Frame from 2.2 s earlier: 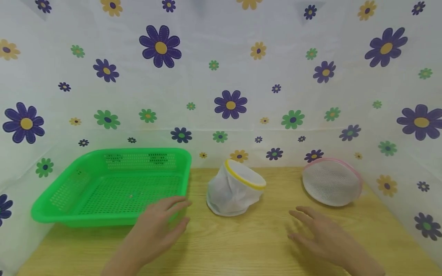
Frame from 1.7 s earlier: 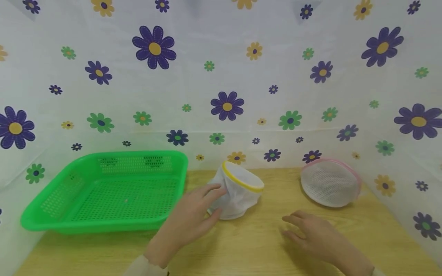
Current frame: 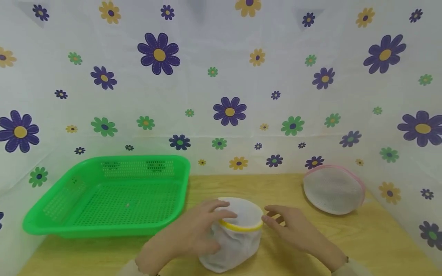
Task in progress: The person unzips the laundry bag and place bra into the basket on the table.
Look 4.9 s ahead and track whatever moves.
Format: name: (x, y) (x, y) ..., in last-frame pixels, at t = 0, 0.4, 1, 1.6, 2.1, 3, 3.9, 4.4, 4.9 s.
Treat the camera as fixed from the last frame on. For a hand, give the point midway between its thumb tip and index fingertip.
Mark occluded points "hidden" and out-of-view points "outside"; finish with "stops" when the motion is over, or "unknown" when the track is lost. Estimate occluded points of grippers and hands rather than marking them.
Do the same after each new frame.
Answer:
left hand: (221, 223) (218, 228) (234, 231) (234, 222) (233, 225) (236, 229) (238, 229) unknown
right hand: (253, 208) (252, 202) (249, 205) (245, 205) (244, 201) (241, 202) (246, 203) (248, 204) (250, 205)

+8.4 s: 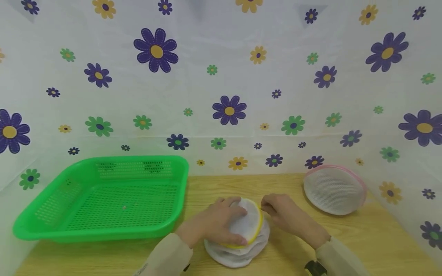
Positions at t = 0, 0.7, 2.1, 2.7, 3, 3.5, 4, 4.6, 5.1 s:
right hand: (253, 205) (253, 207) (256, 208) (255, 211) (255, 212) (256, 214) stops

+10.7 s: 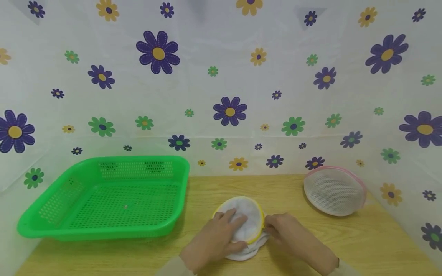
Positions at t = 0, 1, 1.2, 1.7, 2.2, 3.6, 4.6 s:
right hand: (256, 226) (257, 231) (256, 231) (261, 217) (261, 215) (262, 222) (261, 229)

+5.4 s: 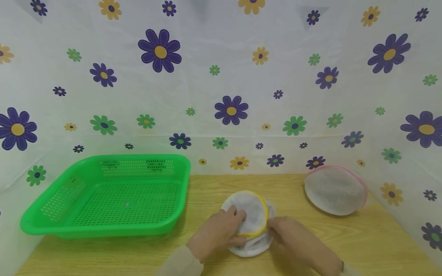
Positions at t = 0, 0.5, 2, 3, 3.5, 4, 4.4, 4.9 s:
right hand: (261, 229) (259, 216) (258, 213) (259, 216) (258, 218) (258, 218) (258, 220) (258, 222)

